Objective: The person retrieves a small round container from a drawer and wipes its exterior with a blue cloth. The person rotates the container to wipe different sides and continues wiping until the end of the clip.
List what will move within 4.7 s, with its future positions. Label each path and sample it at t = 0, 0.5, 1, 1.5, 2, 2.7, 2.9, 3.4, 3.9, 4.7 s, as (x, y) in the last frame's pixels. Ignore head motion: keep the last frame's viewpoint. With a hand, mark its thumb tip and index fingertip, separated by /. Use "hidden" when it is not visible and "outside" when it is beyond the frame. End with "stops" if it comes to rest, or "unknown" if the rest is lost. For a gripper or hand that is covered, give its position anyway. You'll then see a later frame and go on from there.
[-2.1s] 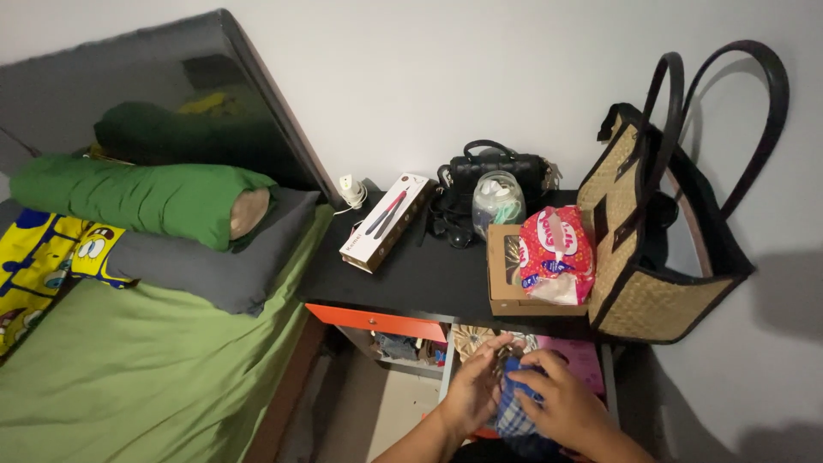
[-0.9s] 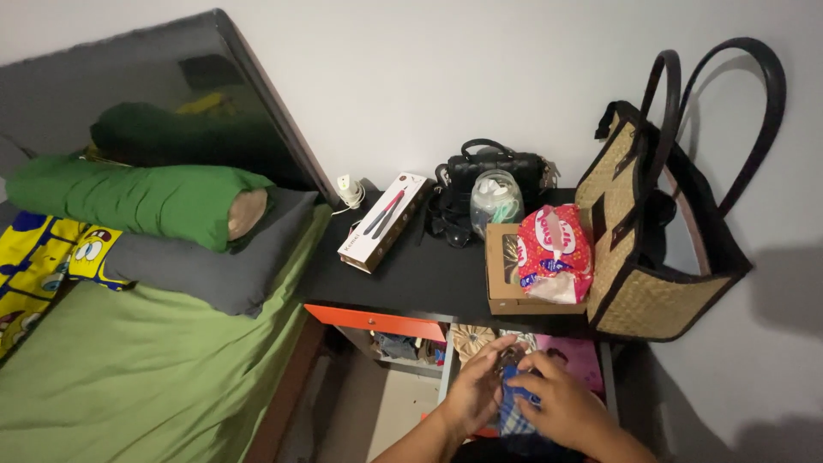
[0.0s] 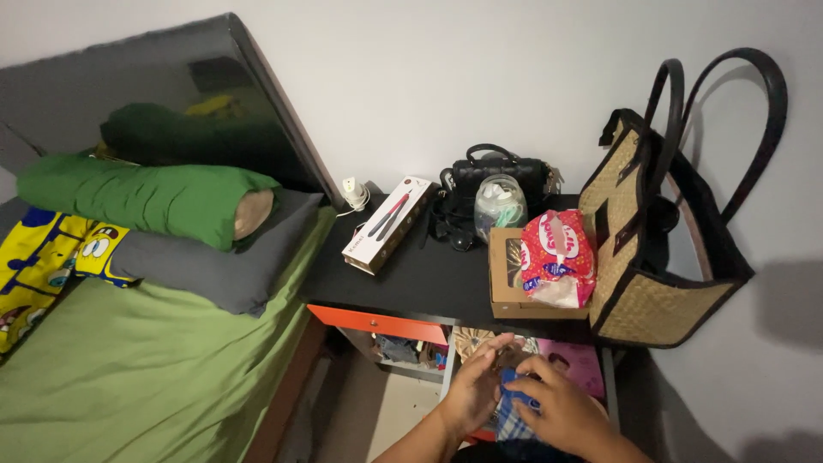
left hand: (493, 349)/(511, 337) (509, 364)/(527, 349) (496, 351)/(513, 339) (501, 354)/(518, 339) (508, 357)/(525, 343) (500, 354)/(518, 342) (505, 359)/(524, 346) (500, 354)/(517, 339) (509, 362)/(526, 348) (503, 354)/(521, 341)
right hand: (515, 402)/(505, 385) (521, 390)/(513, 374) (522, 384)/(515, 365) (518, 397)/(510, 382) (524, 380)/(522, 361) (526, 378)/(520, 360) (521, 382)/(517, 366) (514, 393)/(507, 377) (517, 391)/(509, 377) (525, 398)/(512, 381)

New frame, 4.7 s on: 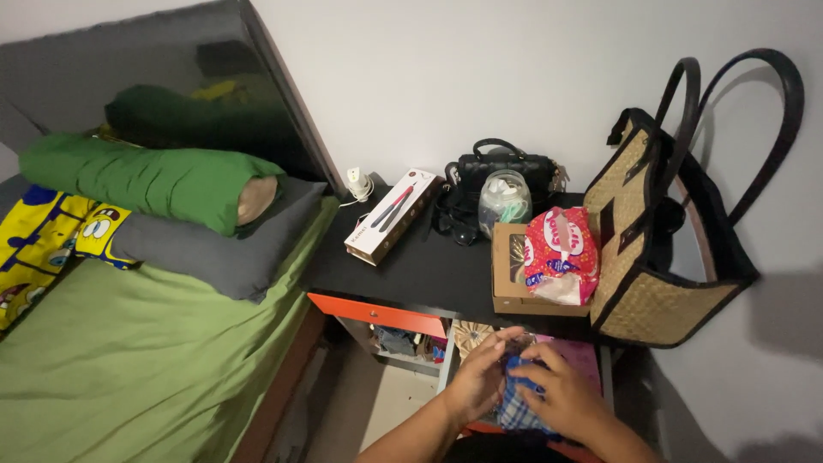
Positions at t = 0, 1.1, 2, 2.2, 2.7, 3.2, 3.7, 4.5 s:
small translucent hair clip: (512, 349) (500, 343) (506, 343) (506, 341) (506, 345) (498, 354) (487, 362) (489, 344)
left hand: (506, 345)/(523, 333) (502, 345)/(501, 328) (503, 345)/(502, 328) (498, 338)/(500, 323) (499, 347)/(511, 332) (493, 348)/(525, 364) (482, 339)/(506, 352) (490, 340)/(508, 356)
right hand: (525, 389)/(511, 372) (517, 392)/(515, 360) (520, 393)/(510, 357) (521, 393)/(507, 356) (521, 395)/(503, 356) (518, 395)/(501, 357) (522, 382)/(513, 357) (527, 371)/(527, 342)

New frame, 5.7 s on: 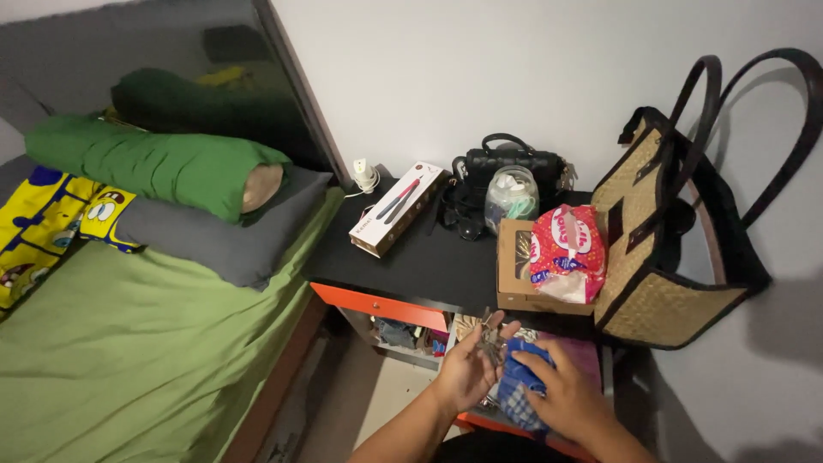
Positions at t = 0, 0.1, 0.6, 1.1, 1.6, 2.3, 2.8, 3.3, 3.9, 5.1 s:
blue plaid cloth: (521, 383) (518, 383) (516, 388) (512, 386) (516, 388) (514, 387) (522, 392) (522, 399) (556, 374) (503, 394)
small translucent hair clip: (490, 338) (492, 338) (499, 337) (504, 340) (502, 334) (502, 336) (494, 331) (501, 347) (509, 366) (498, 363)
left hand: (481, 325)/(504, 316) (482, 325)/(506, 321) (478, 324)/(514, 323) (485, 329)/(520, 330) (481, 321)/(516, 322) (479, 323)/(516, 325) (494, 335)/(509, 321) (506, 390)/(520, 384) (512, 376)/(526, 348) (480, 362)/(498, 347)
right hand: (530, 390)/(516, 355) (522, 390)/(509, 355) (527, 404)/(508, 372) (515, 397)/(502, 366) (520, 392)/(507, 364) (517, 393)/(504, 367) (526, 397)/(512, 369) (526, 408)/(511, 382) (564, 370)/(556, 340) (511, 415)/(492, 385)

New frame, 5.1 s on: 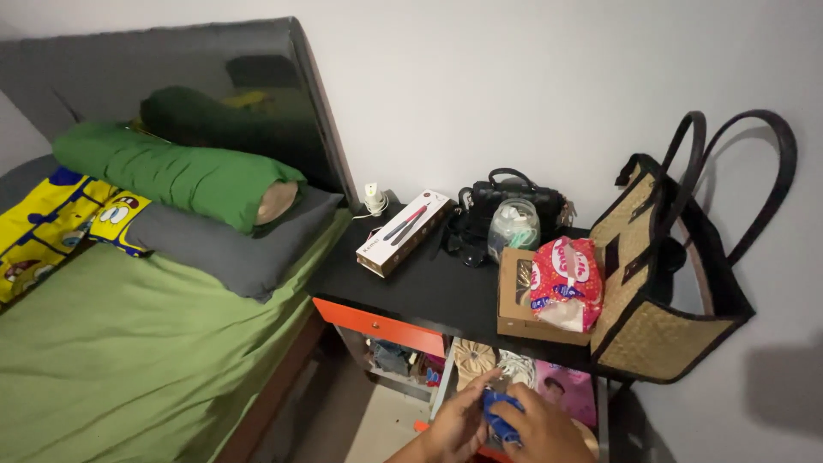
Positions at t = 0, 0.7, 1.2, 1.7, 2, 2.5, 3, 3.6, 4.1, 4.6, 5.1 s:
blue plaid cloth: (503, 417) (504, 416) (504, 423) (504, 432) (502, 430) (511, 437) (527, 431) (546, 408) (556, 400) (566, 406) (565, 401)
small translucent hair clip: (499, 385) (498, 384) (489, 395) (488, 391) (487, 392) (485, 394) (472, 380) (504, 368) (532, 377) stops
left hand: (482, 382)/(499, 370) (481, 378)/(502, 366) (471, 372)/(496, 367) (460, 364)/(494, 364) (476, 381)/(506, 378) (448, 363)/(486, 363) (434, 351)/(468, 345) (503, 380)/(509, 349) (541, 382)/(555, 364) (531, 383)/(540, 365) (528, 379)/(536, 365)
right hand: (510, 439)/(492, 407) (503, 443)/(496, 410) (512, 450)/(498, 416) (516, 455)/(501, 428) (505, 447)/(493, 413) (519, 459)/(501, 426) (532, 447)/(515, 407) (555, 412)/(545, 383) (559, 414)/(548, 378) (567, 418)/(558, 381) (566, 413)/(556, 379)

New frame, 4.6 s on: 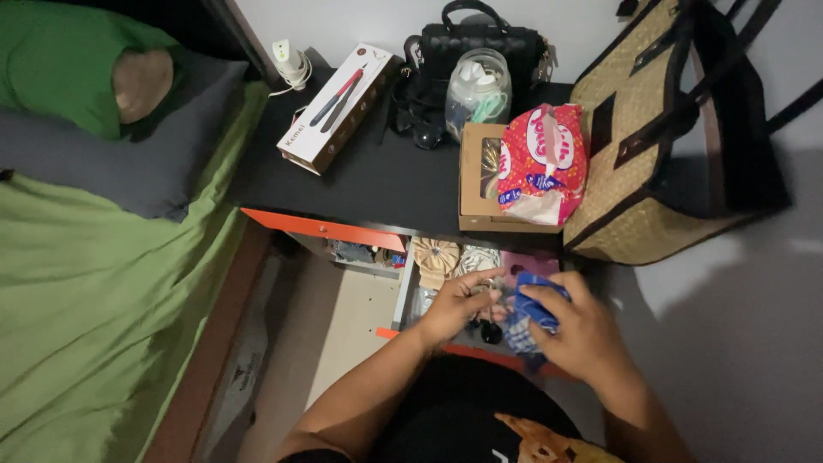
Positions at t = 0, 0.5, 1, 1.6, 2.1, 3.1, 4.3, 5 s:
blue plaid cloth: (534, 315) (532, 308) (567, 297) (561, 306) (569, 301) (586, 300) (621, 309) (582, 300)
small translucent hair clip: (490, 298) (492, 293) (451, 265) (443, 285) (449, 290) hidden hidden hidden
round beige container: (537, 323) (537, 323) (537, 323) (537, 323) (537, 323) (536, 320) (560, 317) (556, 256)
left hand: (496, 296)/(506, 271) (493, 291)/(501, 272) (452, 256)/(453, 244) (433, 290)/(442, 270) (422, 306)/(440, 299) (507, 318)/(531, 315) (554, 345)/(567, 294) (535, 271)/(579, 274)
right hand: (534, 326)/(526, 289) (532, 319)/(523, 287) (573, 297)/(572, 265) (567, 310)/(561, 277) (574, 306)/(575, 273) (594, 304)/(598, 273) (631, 302)/(646, 278) (544, 352)/(550, 320)

